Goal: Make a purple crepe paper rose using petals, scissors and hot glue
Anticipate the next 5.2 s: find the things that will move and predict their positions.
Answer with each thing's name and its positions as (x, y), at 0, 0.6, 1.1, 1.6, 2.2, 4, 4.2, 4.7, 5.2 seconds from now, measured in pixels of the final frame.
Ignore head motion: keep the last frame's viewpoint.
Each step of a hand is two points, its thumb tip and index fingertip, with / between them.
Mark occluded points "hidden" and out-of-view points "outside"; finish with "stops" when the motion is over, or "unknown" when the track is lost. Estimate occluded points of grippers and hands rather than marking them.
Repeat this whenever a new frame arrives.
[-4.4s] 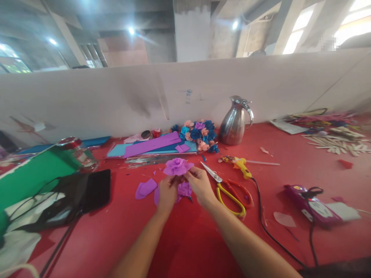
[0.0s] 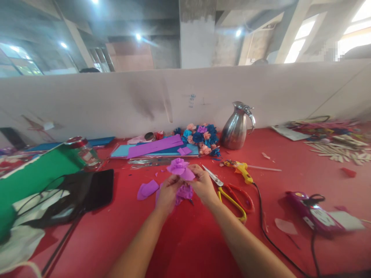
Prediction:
purple crepe paper rose: (180, 168) (178, 172) (182, 167) (180, 168) (174, 170) (178, 179) stops
scissors with yellow and red handles: (227, 192) (227, 192) (227, 192) (227, 192) (227, 192) (216, 216) (215, 214) stops
left hand: (186, 178)/(186, 179) (185, 179)/(186, 182) (187, 177)/(188, 180) (186, 179)/(185, 178) (176, 178)/(176, 182) (177, 180)/(173, 180) (178, 181)/(173, 180) (180, 182)/(173, 184) (181, 181)/(175, 181)
right hand: (183, 177)/(181, 174) (183, 179)/(177, 177) (182, 173)/(179, 178) (181, 176)/(183, 185) (187, 170)/(184, 175) (212, 228)/(204, 209) (212, 226)/(203, 209) (209, 220)/(202, 206) (210, 214)/(207, 205)

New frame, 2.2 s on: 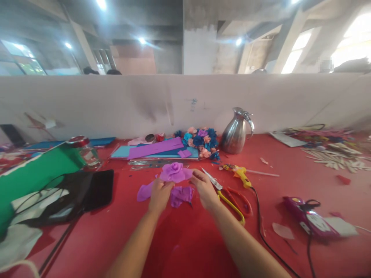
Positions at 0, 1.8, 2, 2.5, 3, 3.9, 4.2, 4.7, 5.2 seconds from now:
purple crepe paper rose: (175, 172) (178, 181) (179, 181) (180, 182) (179, 182) (177, 179) (178, 181) (176, 179) (174, 177)
scissors with yellow and red handles: (225, 195) (215, 220) (214, 218) (212, 217) (214, 215) (223, 220) (230, 222) (228, 207) (221, 191)
left hand: (176, 180)/(176, 184) (178, 182)/(173, 182) (179, 183)/(174, 182) (180, 183)/(174, 186) stops
right hand: (188, 173)/(184, 178) (212, 230)/(203, 211) (212, 228)/(203, 211) (209, 221)/(202, 208) (210, 215)/(207, 207) (217, 223)/(213, 211) (222, 225)/(218, 212) (219, 208)/(220, 200) (224, 194)/(221, 185)

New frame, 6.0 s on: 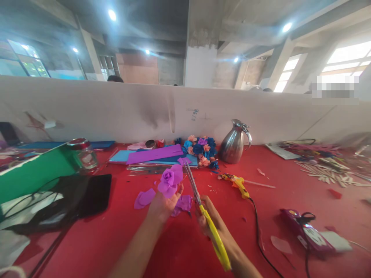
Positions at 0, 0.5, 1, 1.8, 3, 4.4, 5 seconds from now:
purple crepe paper rose: (170, 180) (172, 180) (172, 180) (171, 180) (194, 175) (189, 181) (176, 173)
scissors with yellow and red handles: (203, 211) (201, 211) (202, 211) (220, 200) stops
left hand: (169, 183)/(166, 179) (172, 182)/(168, 176) (171, 181)/(169, 176) (173, 180)/(168, 177) (186, 187)/(185, 184) (189, 190)/(190, 185) (178, 182)/(176, 182)
right hand: (200, 216)/(193, 202) (195, 214)/(192, 204) (195, 213)/(193, 204) (217, 201)/(217, 194) (191, 185)/(192, 187) (187, 189)/(185, 194) (235, 184)/(241, 184)

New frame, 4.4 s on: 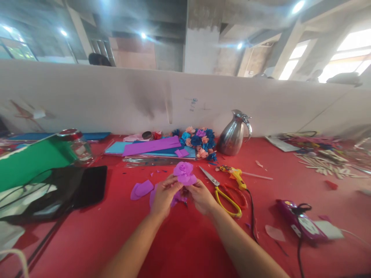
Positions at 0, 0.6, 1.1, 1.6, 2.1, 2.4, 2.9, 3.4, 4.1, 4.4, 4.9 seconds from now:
purple crepe paper rose: (184, 173) (172, 165) (176, 166) (175, 166) (173, 164) (175, 164) (177, 165) (177, 165) (171, 163) (173, 160) (175, 160)
yellow hot glue gun: (237, 177) (235, 175) (235, 175) (240, 162) (190, 186) (191, 184) (189, 185) (188, 185) (215, 170) (237, 170) (232, 177)
left hand: (185, 182)/(186, 178) (174, 174)/(171, 174) (173, 173)/(172, 174) (170, 175)/(173, 175) (167, 173)/(170, 173) (170, 175)/(173, 174) (170, 176)/(174, 173) (169, 176)/(173, 173) (167, 172)/(168, 171) (170, 171)/(170, 173) (174, 174)/(173, 174)
right hand: (182, 181)/(180, 186) (232, 176)/(238, 176) (236, 181)/(238, 184) (230, 168)/(231, 166) (191, 196)/(188, 194) (192, 194)/(189, 192) (192, 193)/(190, 191) (193, 193)/(190, 190) (212, 173)/(209, 181) (232, 168)/(231, 175) (188, 175)/(185, 174)

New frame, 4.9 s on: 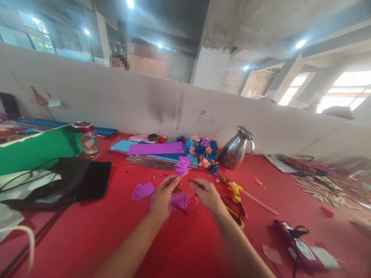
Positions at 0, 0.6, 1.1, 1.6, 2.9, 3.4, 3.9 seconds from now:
purple crepe paper rose: (183, 165) (192, 175) (191, 175) (188, 176) (188, 176) (186, 177) (189, 175)
left hand: (181, 179)/(180, 179) (190, 185)/(189, 187) (185, 183)/(184, 184) (184, 182)/(183, 183) unknown
right hand: (194, 183)/(190, 181) (191, 184)/(190, 185) (191, 183)/(190, 188) (189, 184)/(188, 191) (189, 185)/(189, 191) (187, 186)/(186, 193) (189, 184)/(188, 189)

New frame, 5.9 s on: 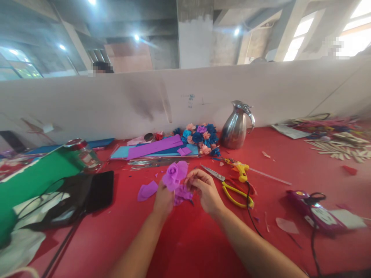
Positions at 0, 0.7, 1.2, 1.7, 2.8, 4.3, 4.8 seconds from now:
purple crepe paper rose: hidden (173, 172) (175, 176) (166, 170) (131, 160) (150, 178) (148, 177)
purple crepe paper petal: hidden hidden hidden hidden (163, 199) (177, 175) (194, 168)
right hand: (190, 181)/(189, 179) (187, 184)/(183, 185) (190, 183)/(186, 183) (194, 179)/(190, 178) (166, 209)/(164, 206) (184, 175)/(184, 178) (195, 162)/(199, 163)

